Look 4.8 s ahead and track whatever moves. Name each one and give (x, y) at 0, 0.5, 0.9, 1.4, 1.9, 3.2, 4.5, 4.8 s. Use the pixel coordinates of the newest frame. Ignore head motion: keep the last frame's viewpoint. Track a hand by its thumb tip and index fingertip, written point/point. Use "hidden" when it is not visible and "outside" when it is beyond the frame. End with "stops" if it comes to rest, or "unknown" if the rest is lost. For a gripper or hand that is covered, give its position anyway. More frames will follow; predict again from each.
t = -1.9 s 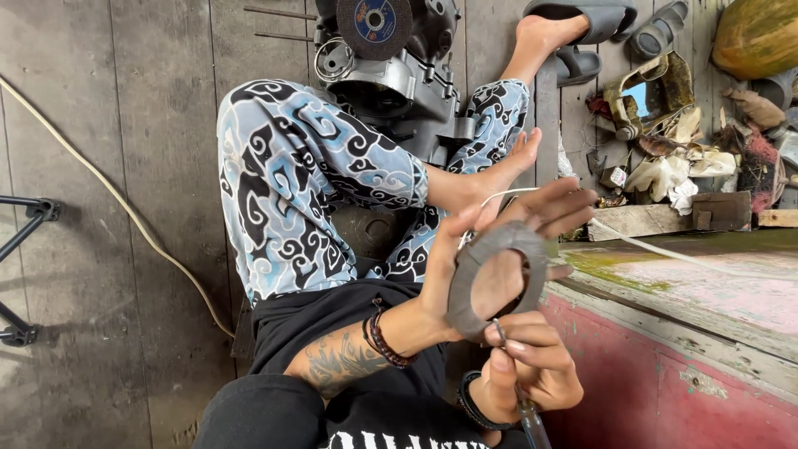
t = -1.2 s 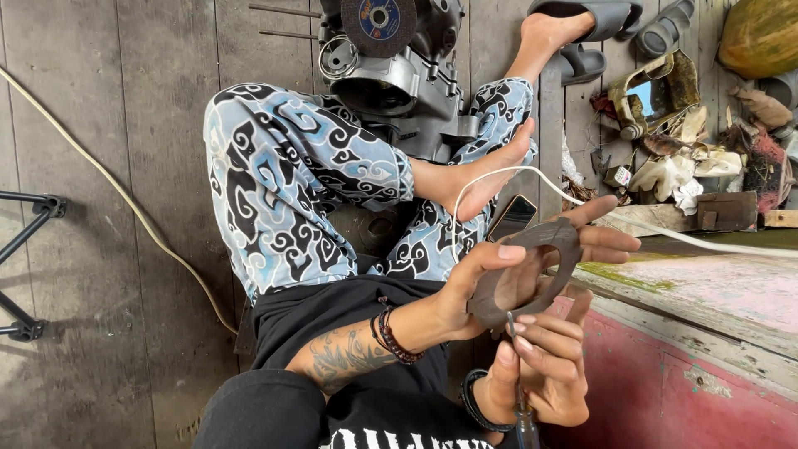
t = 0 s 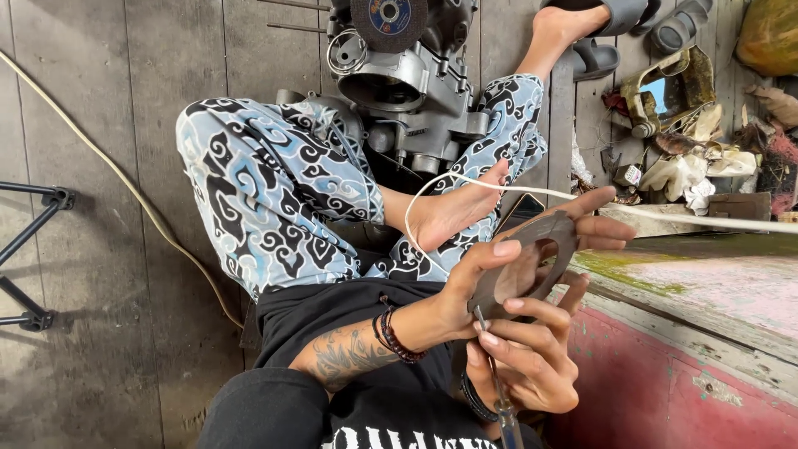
screwdriver with dark handle: (501, 394) (530, 390) (521, 373) (513, 383) (508, 383) (513, 385) (516, 381) (511, 386)
left hand: (511, 247)/(605, 197) (512, 250)/(608, 197) (515, 252)/(608, 194) (504, 253)/(607, 192) (494, 248)/(603, 189) (502, 264)/(602, 190) stops
right hand: (470, 342)/(481, 340) (516, 345)/(530, 353) (497, 330)/(504, 339) (488, 335)/(496, 345) (483, 331)/(494, 345) (492, 328)/(502, 344) (499, 329)/(509, 341) (494, 329)/(502, 342)

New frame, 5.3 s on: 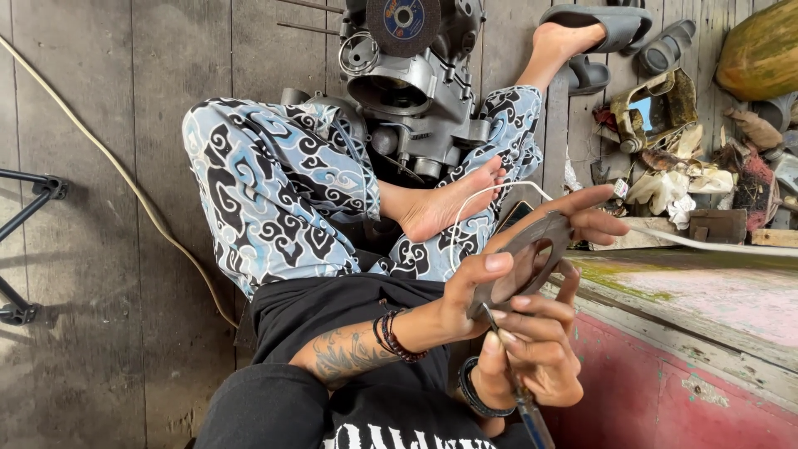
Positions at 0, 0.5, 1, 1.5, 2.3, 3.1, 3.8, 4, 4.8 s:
left hand: (509, 264)/(607, 196) (510, 266)/(605, 195) (511, 266)/(609, 194) (509, 267)/(609, 194) (505, 272)/(608, 194) (505, 272)/(608, 195) (513, 280)/(614, 201) (512, 281)/(616, 205) (506, 279)/(609, 205)
right hand: (495, 329)/(505, 343) (493, 332)/(505, 350) (491, 338)/(505, 352) (480, 345)/(493, 354) (481, 346)/(495, 354) (489, 342)/(501, 353) (498, 334)/(508, 347) (507, 344)/(519, 353) (495, 343)/(506, 354)

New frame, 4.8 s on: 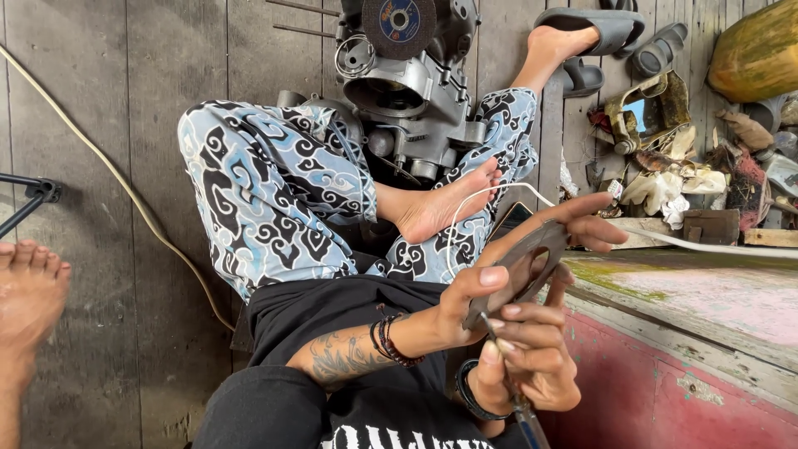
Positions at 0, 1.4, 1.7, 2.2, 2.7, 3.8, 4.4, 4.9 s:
left hand: (505, 278)/(606, 205) (496, 274)/(600, 193) (496, 272)/(596, 190) (509, 295)/(599, 199) (499, 271)/(593, 195) (502, 274)/(593, 192) (509, 284)/(597, 198) (506, 276)/(591, 197)
right hand: (494, 343)/(504, 354) (494, 340)/(506, 351) (494, 338)/(505, 349) (496, 343)/(506, 350) (477, 352)/(490, 360) (478, 357)/(493, 361) (501, 364)/(509, 358) (497, 362)/(509, 348)

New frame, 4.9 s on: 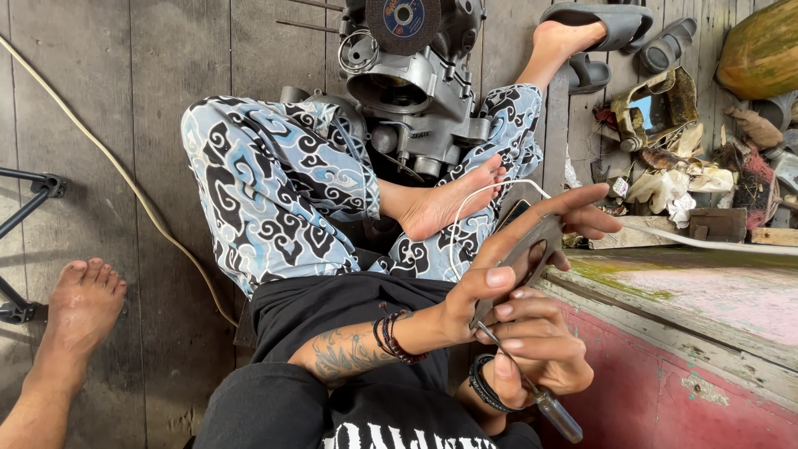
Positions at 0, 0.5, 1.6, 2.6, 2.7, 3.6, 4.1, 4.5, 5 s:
flat gray-brown ring disc: (517, 268) (513, 262) (511, 261) (506, 258) (500, 255) (491, 256) (513, 258) (510, 264) (508, 270)
screwdriver with dark handle: (529, 383) (516, 377) (523, 374) (521, 373) (524, 369) (501, 357) (521, 375) (522, 374) (529, 380)
left hand: (513, 274)/(601, 193) (498, 260)/(588, 187) (501, 271)/(586, 183) (480, 264)/(571, 182) (474, 259)/(555, 180) (456, 251)/(537, 170) (488, 254)/(573, 174) (486, 261)/(574, 180) (489, 283)/(574, 187)
right hand: (503, 360)/(515, 346) (487, 349)/(503, 351) (495, 353)/(503, 352) (481, 343)/(497, 347) (486, 341)/(500, 344) (465, 338)/(487, 342) (478, 341)/(496, 347) (485, 340)/(501, 344) (493, 360)/(502, 353)

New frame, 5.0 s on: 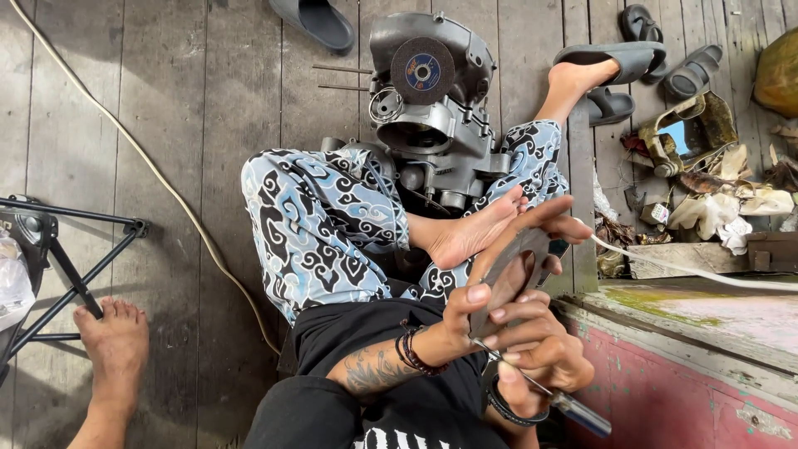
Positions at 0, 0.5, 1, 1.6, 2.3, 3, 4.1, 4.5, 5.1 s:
flat gray-brown ring disc: (509, 282) (507, 279) (509, 276) (504, 278) (503, 279) (500, 279) (502, 278) (499, 278) (481, 259)
screwdriver with dark handle: (542, 389) (535, 387) (535, 384) (531, 388) (530, 387) (532, 391) (534, 384) (528, 392) (561, 381)
left hand: (488, 292)/(567, 207) (481, 291)/(564, 204) (478, 275)/(567, 211) (471, 279)/(560, 216) (470, 280)/(562, 219) (467, 282)/(558, 219) (471, 282)/(561, 216) (464, 279)/(557, 216) (430, 235)/(530, 180)
right hand: (506, 370)/(516, 364) (498, 362)/(511, 366) (500, 358)/(510, 348) (490, 355)/(498, 358) (488, 357)/(496, 358) (489, 360)/(498, 361) (497, 352)/(507, 354) (487, 360)/(497, 363) (522, 342)/(502, 341)

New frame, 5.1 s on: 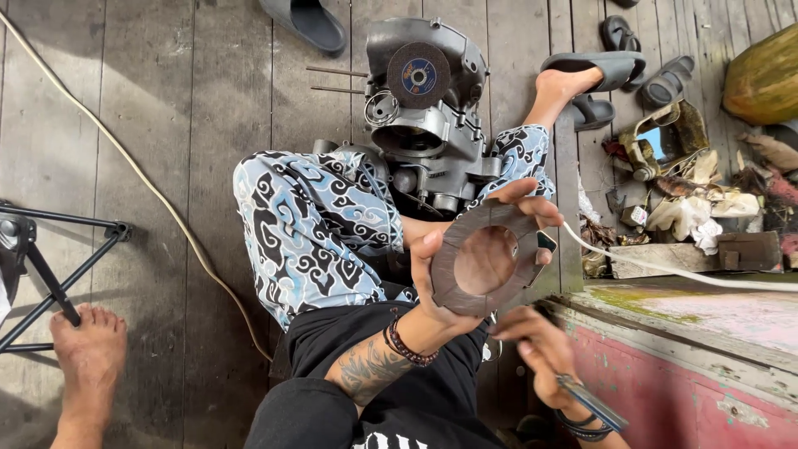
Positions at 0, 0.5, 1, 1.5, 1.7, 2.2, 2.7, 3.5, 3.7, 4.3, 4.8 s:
flat gray-brown ring disc: (485, 259) (479, 254) (489, 258) (495, 262) (494, 262) (498, 265) (489, 261) (490, 269) (490, 264) (500, 259) (502, 266)
screwdriver with dark handle: (559, 379) (497, 396) (499, 411) (494, 415) (496, 420) (493, 412) (501, 401) (585, 384) (544, 369) (534, 354) (523, 368)
left hand: (435, 237)/(531, 183) (432, 230)/(529, 179) (443, 235)/(541, 181) (447, 237)/(546, 187) (446, 237)/(545, 187) (454, 239)/(549, 193) (442, 236)/(536, 188) (458, 200)/(574, 219) (464, 191)/(551, 188) (476, 213)/(571, 183) (485, 229)/(570, 204)
right hand: (521, 343)/(501, 342) (461, 413)/(473, 419) (462, 427)/(474, 433) (461, 435)/(472, 438) (468, 442)/(480, 443) (459, 435)/(470, 438) (465, 425)/(468, 430) (540, 366)/(555, 357) (488, 344)/(503, 338) (495, 327)/(501, 326) (479, 336)/(488, 329)

